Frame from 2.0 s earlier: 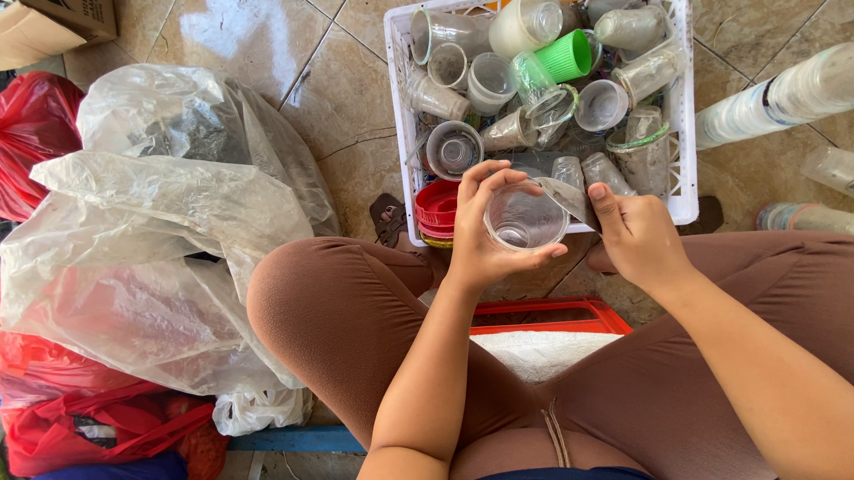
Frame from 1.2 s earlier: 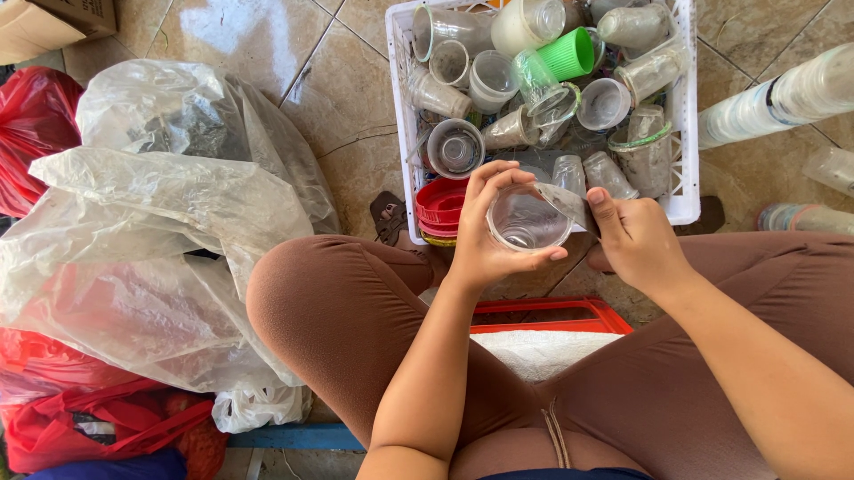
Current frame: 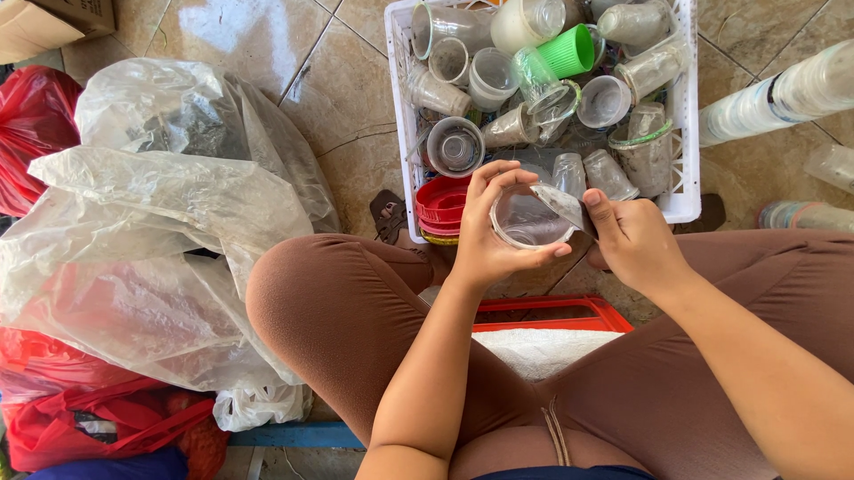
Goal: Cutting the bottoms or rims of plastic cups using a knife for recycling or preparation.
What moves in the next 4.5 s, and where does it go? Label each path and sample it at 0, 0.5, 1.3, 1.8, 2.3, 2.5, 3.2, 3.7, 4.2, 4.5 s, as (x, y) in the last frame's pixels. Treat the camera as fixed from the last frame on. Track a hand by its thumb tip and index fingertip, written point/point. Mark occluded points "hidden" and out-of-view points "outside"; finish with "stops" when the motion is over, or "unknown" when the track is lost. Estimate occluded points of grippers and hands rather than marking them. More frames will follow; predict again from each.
metal knife: (583, 217) (614, 197) (633, 194) (601, 193) (611, 181) (597, 192) (583, 208) stops
left hand: (570, 253)/(533, 180) (574, 242)/(532, 175) (583, 238)/(538, 176) (513, 216)/(506, 152) (545, 238)/(519, 156) (559, 259)/(540, 172) (549, 241)/(528, 165) (563, 240)/(533, 167) (572, 242)/(537, 169) (550, 227)/(514, 160)
right hand: (594, 186)/(609, 253) (576, 214)/(578, 205) (595, 201)/(602, 207) (604, 193)/(602, 178) (619, 181)/(615, 178) (609, 193)/(600, 189) (598, 198)/(584, 204) (595, 194)/(583, 200) (597, 190)/(585, 197) (591, 193)/(582, 198)

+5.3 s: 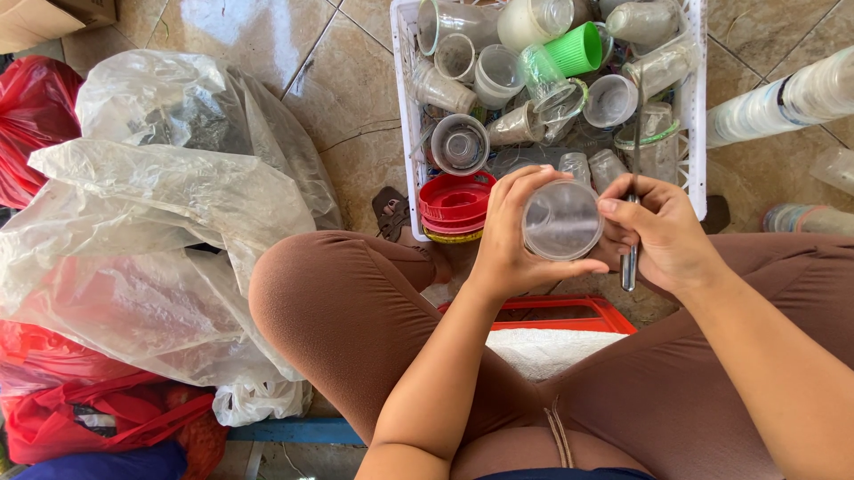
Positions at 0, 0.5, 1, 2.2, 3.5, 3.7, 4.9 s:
clear plastic cup: (560, 220) (583, 190) (545, 178) (526, 170) (545, 203) (549, 210) (547, 213)
metal knife: (634, 187) (669, 167) (641, 170) (596, 202) (601, 199) (604, 195) (611, 206)
left hand: (602, 264)/(550, 170) (512, 184)/(558, 179) (520, 192)/(547, 168) (555, 226)/(519, 152) (575, 253)/(484, 147) (577, 256)/(491, 149) (581, 258)/(491, 150)
right hand: (608, 209)/(613, 201) (636, 189)/(641, 183) (613, 197)/(619, 167) (605, 194)/(589, 201) (608, 203)/(602, 207) (613, 201)/(605, 204) (615, 188)/(613, 227)

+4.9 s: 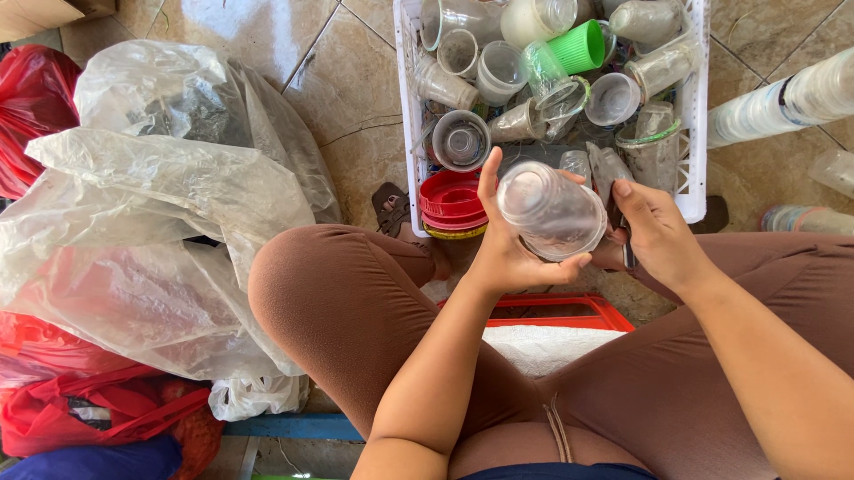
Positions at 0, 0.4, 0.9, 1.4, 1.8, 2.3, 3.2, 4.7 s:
clear plastic cup: (550, 211) (530, 198) (536, 202) (552, 207) (547, 204) (531, 195) (519, 188) (483, 173)
metal knife: (614, 204) (604, 209) (610, 203) (610, 203) (605, 204) (601, 206) (601, 200) (591, 201)
left hand: (583, 256)/(494, 146) (571, 248)/(480, 142) (576, 249)/(487, 145) (582, 256)/(496, 149) (580, 252)/(488, 150) (567, 244)/(476, 146) (560, 233)/(472, 146) (542, 209)/(508, 159)
right hand: (618, 186)/(615, 226) (608, 191)/(602, 228) (616, 184)/(615, 229) (615, 188)/(616, 230) (611, 187)/(615, 234) (608, 188)/(617, 235) (607, 192)/(599, 216) (599, 196)/(593, 219)

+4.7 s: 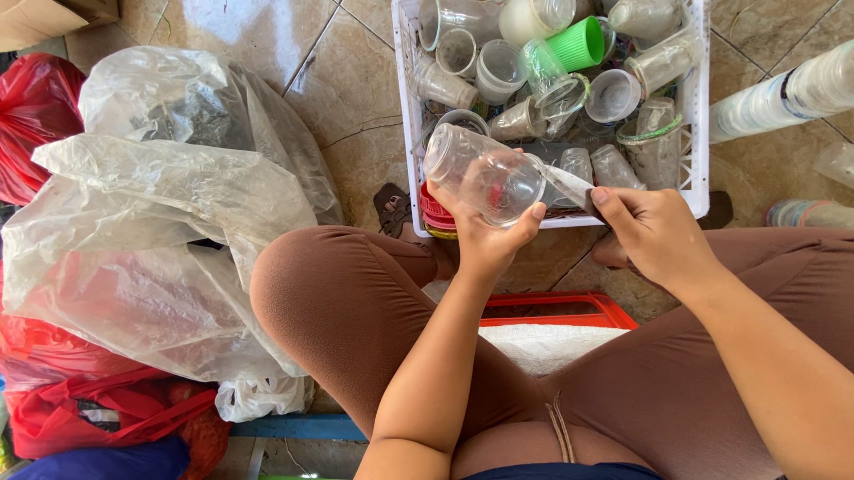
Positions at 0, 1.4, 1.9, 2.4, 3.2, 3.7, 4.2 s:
clear plastic cup: (483, 175) (520, 176) (501, 170) (486, 164) (502, 144) (507, 139) (513, 146)
left hand: (542, 209)/(507, 160) (575, 217)/(544, 172) (565, 203)/(529, 164) (545, 196)/(478, 148) (522, 196)/(461, 141) (504, 175)/(471, 146) (502, 169)/(478, 153)
right hand: (600, 196)/(595, 219) (605, 185)/(606, 200) (600, 189)/(602, 214) (593, 197)/(593, 209) (605, 186)/(612, 226) stops

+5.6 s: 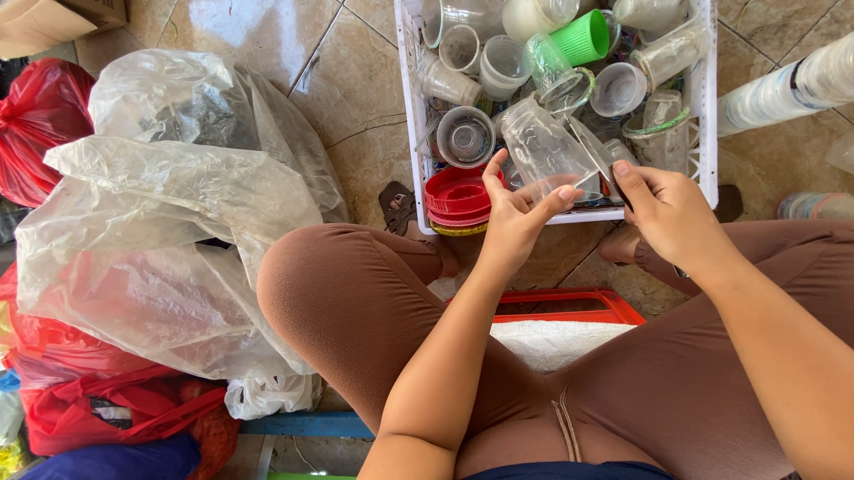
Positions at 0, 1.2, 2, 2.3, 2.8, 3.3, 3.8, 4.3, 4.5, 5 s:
clear plastic cup: (547, 152) (522, 148) (521, 152) (515, 161) (527, 154) (527, 150) (549, 158) (522, 152) (502, 153) (509, 142)
metal knife: (615, 181) (604, 175) (600, 179) (596, 181) (603, 187) (607, 182) (614, 184) (604, 184) (596, 189) (597, 194)
left hand: (564, 195)/(507, 154) (551, 188)/(480, 152) (549, 182)/(491, 161) (550, 182)/(500, 165) (535, 187)/(522, 150) (547, 186)/(510, 149) (571, 199)/(519, 149) (551, 185)/(501, 151) (534, 176)/(488, 158) (516, 180)/(496, 145)
right hand: (620, 169)/(625, 215) (608, 171)/(610, 187) (602, 175)/(610, 193) (599, 177)/(606, 186) (605, 169)/(614, 228) (614, 174)/(616, 219) (619, 173)/(617, 213) (608, 178)/(605, 204) (599, 184)/(600, 199) (599, 182)/(602, 222)

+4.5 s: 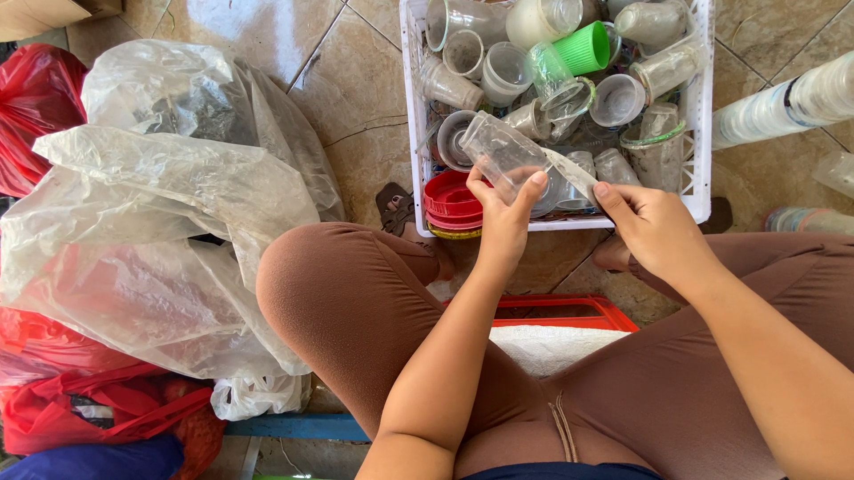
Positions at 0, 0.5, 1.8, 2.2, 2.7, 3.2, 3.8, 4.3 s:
clear plastic cup: (506, 157) (512, 146) (550, 154) (548, 150) (518, 147) (506, 151) (520, 144) (547, 151)
metal knife: (596, 196) (597, 200) (616, 195) (616, 192) (601, 186) (592, 198) (605, 205) (615, 200)
left hand: (537, 180)/(490, 161) (518, 184)/(498, 149) (567, 197)/(495, 145) (568, 196)/(495, 150) (549, 182)/(472, 151) (528, 174)/(467, 158) (521, 177)/(490, 144) (556, 197)/(501, 146)
right hand: (600, 191)/(600, 205) (600, 189)/(601, 228) (618, 171)/(618, 217) (620, 170)/(621, 214) (605, 183)/(606, 203) (596, 192)/(596, 218) (605, 179)/(608, 221) (614, 173)/(620, 217)

